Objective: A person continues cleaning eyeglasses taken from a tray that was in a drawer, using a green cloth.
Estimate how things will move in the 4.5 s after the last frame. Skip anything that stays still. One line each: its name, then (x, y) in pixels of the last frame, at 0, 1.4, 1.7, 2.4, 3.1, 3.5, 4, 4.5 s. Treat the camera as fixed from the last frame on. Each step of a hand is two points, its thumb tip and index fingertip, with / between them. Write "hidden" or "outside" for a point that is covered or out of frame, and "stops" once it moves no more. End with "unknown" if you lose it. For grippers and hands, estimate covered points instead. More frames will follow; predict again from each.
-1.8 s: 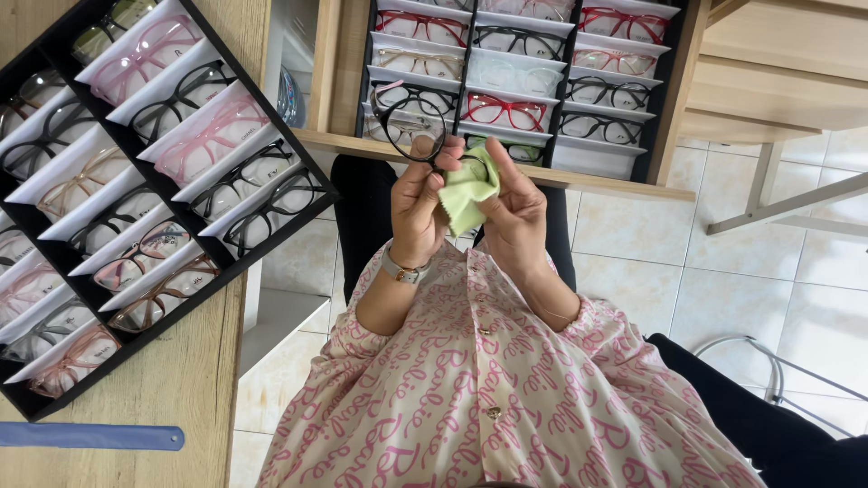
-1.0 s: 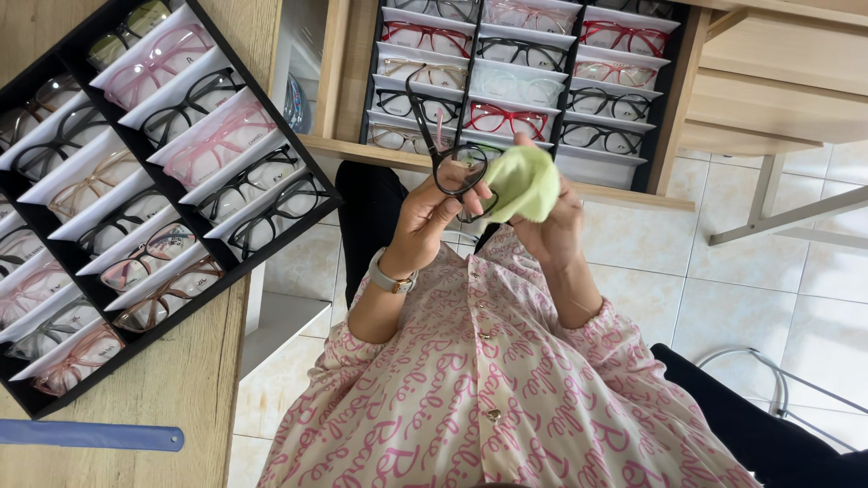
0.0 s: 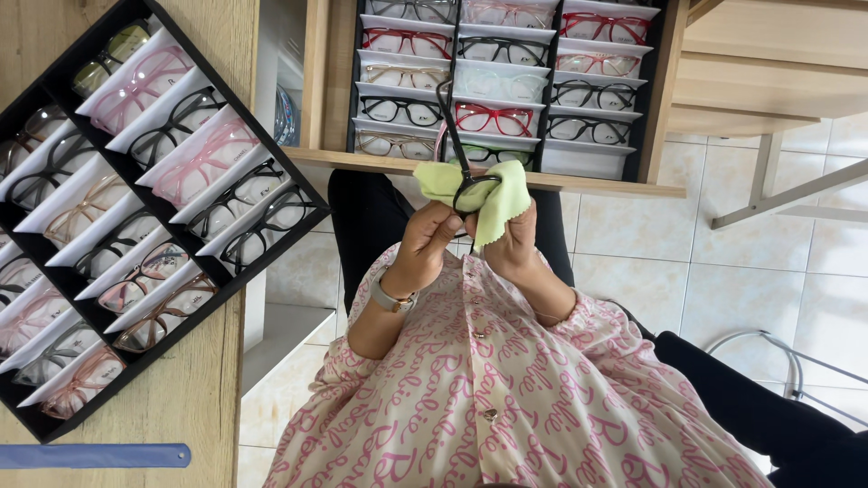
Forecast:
green cleaning cloth: (488, 197) (483, 195) (457, 159) (475, 158) (455, 194) (596, 175) (594, 98) (567, 100)
round dark glasses with pink temples: (468, 206) (148, 241) (248, 215) (354, 216) (377, 205) (587, 124) (506, 140) (586, 164)
black rectangular glasses: (587, 130) (587, 130) (587, 130) (587, 130) (587, 130) (587, 130) (587, 130) (496, 99)
left hand: (450, 219)/(462, 235) (355, 175)/(368, 157) (418, 174)/(422, 158) (473, 216)/(462, 201) (441, 206)/(440, 205) (436, 164)/(434, 156) (491, 144)/(485, 156) (490, 117)/(481, 102)
right hand: (463, 209)/(476, 218) (473, 200)/(473, 187) (430, 203)/(437, 165) (456, 164)/(447, 150) (475, 192)/(464, 196) (632, 181)/(611, 154) (596, 97)/(584, 72) (570, 105)/(554, 77)

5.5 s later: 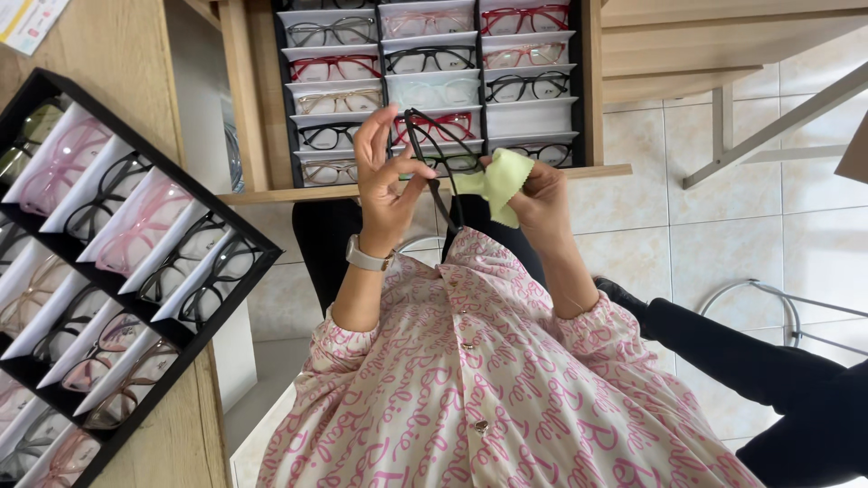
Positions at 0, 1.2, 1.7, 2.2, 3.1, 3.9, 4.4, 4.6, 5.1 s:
green cleaning cloth: (502, 182) (439, 163) (448, 233) (507, 215) (448, 167) (504, 144) (472, 182) (462, 202) (481, 187)
black rectangular glasses: (431, 165) (430, 174) (411, 194) (358, 204) (409, 211) (419, 203) (455, 211) (449, 219) (462, 216)
left hand: (436, 166)/(434, 173) (445, 194)/(424, 205) (413, 187)/(379, 151) (356, 191)/(337, 180) (416, 197)/(410, 189) (423, 208)/(407, 210) (457, 232)/(446, 233) (449, 233)/(439, 231) (457, 232)/(448, 233)
right hand: (488, 179)/(491, 162) (437, 170)/(408, 159) (457, 226)/(453, 217) (519, 189)/(508, 191) (475, 172)/(464, 159) (502, 177)/(511, 145) (470, 192)/(519, 129) (456, 209)/(509, 132) (491, 197)/(524, 153)

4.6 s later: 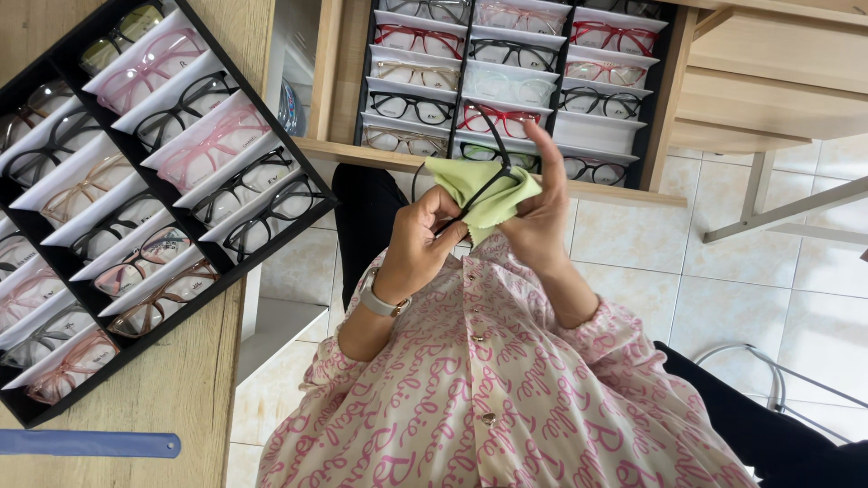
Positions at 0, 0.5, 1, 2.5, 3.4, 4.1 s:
green cleaning cloth: (486, 191) (503, 178) (504, 205) (479, 204) (481, 207) (468, 225)
black rectangular glasses: (468, 207) (481, 207) (479, 217) (449, 185) stops
left hand: (469, 221)/(459, 219) (478, 220)/(469, 220) (476, 237)/(466, 238) (453, 198)/(473, 187) (453, 203)/(469, 188) (434, 203)/(459, 195)
right hand: (479, 197)/(540, 124) (512, 189)/(550, 147) (507, 205)/(511, 166) (467, 197)/(482, 149) (468, 196)/(484, 158) (453, 217)/(483, 154)

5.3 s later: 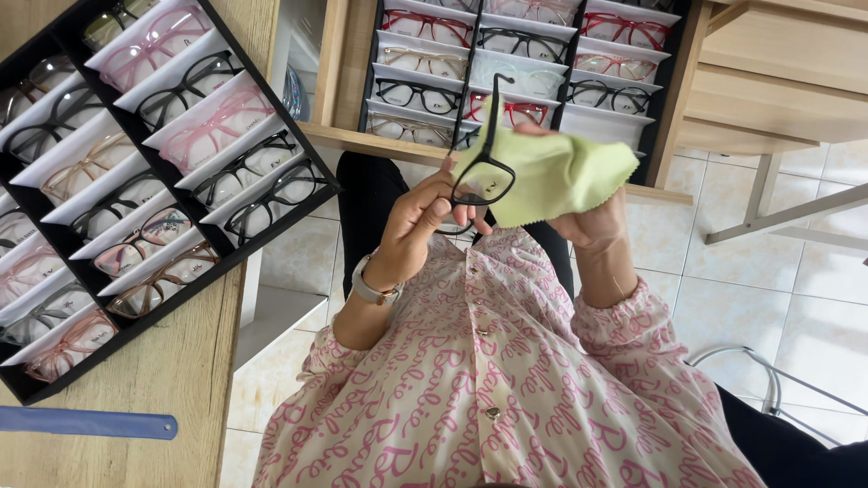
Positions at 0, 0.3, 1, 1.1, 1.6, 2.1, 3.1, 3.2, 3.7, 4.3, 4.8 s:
green cleaning cloth: (552, 174) (472, 171) (479, 210) (477, 211) (491, 188) (518, 191) (652, 139) (640, 127) (601, 84) (563, 170) (706, 106)
black rectangular glasses: (465, 201) (468, 194) (465, 178) (457, 177) (402, 178) (560, 197) (682, 107) (665, 97) (756, 98) stops
black round glasses: (608, 96) (608, 96) (608, 96) (608, 96) (608, 96) (608, 96) (608, 96) (608, 96) (548, 36) (547, 125) (573, 180)
left hand: (448, 202)/(467, 228) (436, 199)/(455, 221) (453, 187)/(474, 185) (443, 183)/(462, 179) (371, 181)/(394, 185) (481, 210)/(489, 221) (581, 126)/(574, 119) (576, 116)/(571, 110) (516, 48)/(526, 37) (540, 132)/(542, 142) (558, 185)/(552, 166)
right hand: (589, 162)/(526, 131) (484, 173)/(463, 189) (476, 193)/(468, 194) (480, 188)/(462, 196) (510, 190)/(496, 192) (548, 182)/(511, 176) (663, 156)/(648, 134) (656, 146)/(638, 122) (628, 101)/(604, 79) (570, 156)/(560, 151) (703, 135)/(679, 126)

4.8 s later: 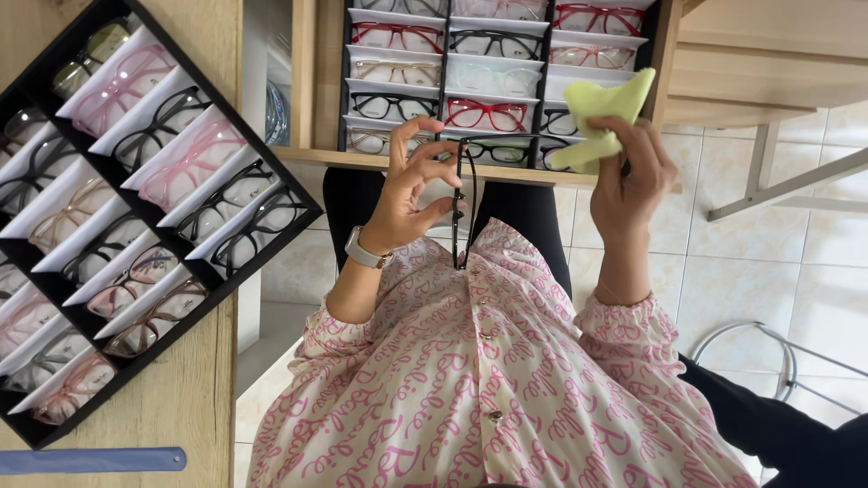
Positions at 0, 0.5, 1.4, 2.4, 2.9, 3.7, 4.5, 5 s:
green cleaning cloth: (604, 113) (514, 187) (457, 245) (479, 146) (602, 100) (489, 190) (491, 204) (467, 222)
black round glasses: (461, 203) (419, 192) (415, 183) (454, 225) (413, 198) (468, 200) (471, 200) (455, 189)
left hand: (465, 204)/(456, 185) (432, 187)/(365, 163) (415, 175)/(387, 132) (461, 224)/(447, 200) (420, 200)/(433, 184) (459, 215)/(466, 213) (460, 217)/(471, 222) (441, 201)/(475, 193)
right hand: (605, 142)/(580, 134) (532, 184)/(511, 184) (463, 232)/(462, 224) (521, 136)/(489, 141) (634, 128)/(634, 77) (491, 180)/(545, 123) (489, 198)/(520, 153) (456, 208)/(474, 150)

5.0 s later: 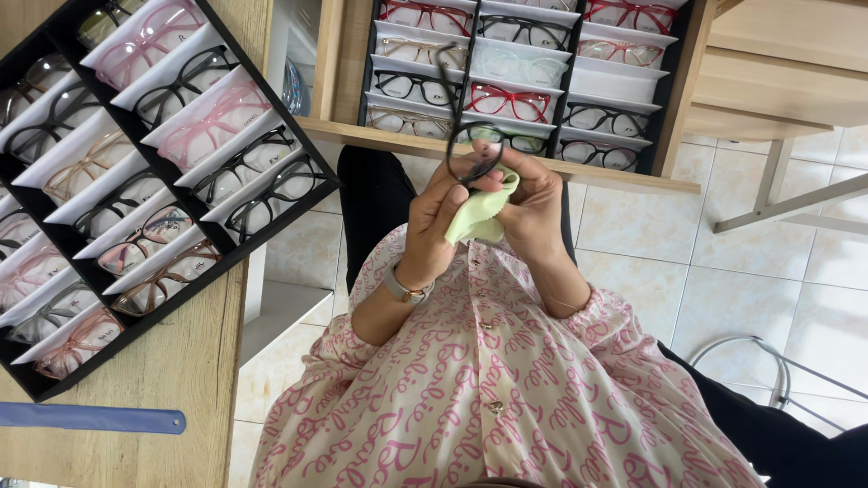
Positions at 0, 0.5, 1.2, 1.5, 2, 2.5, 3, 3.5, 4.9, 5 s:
green cleaning cloth: (479, 213) (468, 201) (465, 208) (476, 191) (475, 166) (525, 179) (533, 173) (639, 154) (590, 170) (559, 201)
black round glasses: (472, 176) (441, 160) (429, 148) (411, 170) (460, 185) (494, 191) (503, 176) (606, 82) (633, 73) (633, 73)
translucent pink glasses: (620, 52) (620, 52) (620, 52) (620, 52) (620, 52) (620, 52) (620, 52) (620, 52) (564, 145) (540, 165)
left hand: (456, 188)/(491, 183) (435, 170)/(463, 159) (430, 163)/(446, 138) (393, 180)/(419, 189) (446, 191)/(468, 213) (479, 196)/(483, 207) (507, 186)/(490, 179) (590, 97)/(568, 93) (550, 141)/(567, 142) (538, 157)/(555, 160)
right hand: (468, 198)/(491, 140) (459, 214)/(476, 138) (472, 201)/(491, 153) (484, 203)/(482, 165) (483, 154)/(453, 167) (491, 167)/(493, 144) (528, 178)/(520, 165) (641, 159)/(633, 138) (622, 147)/(593, 142) (563, 159)/(545, 158)

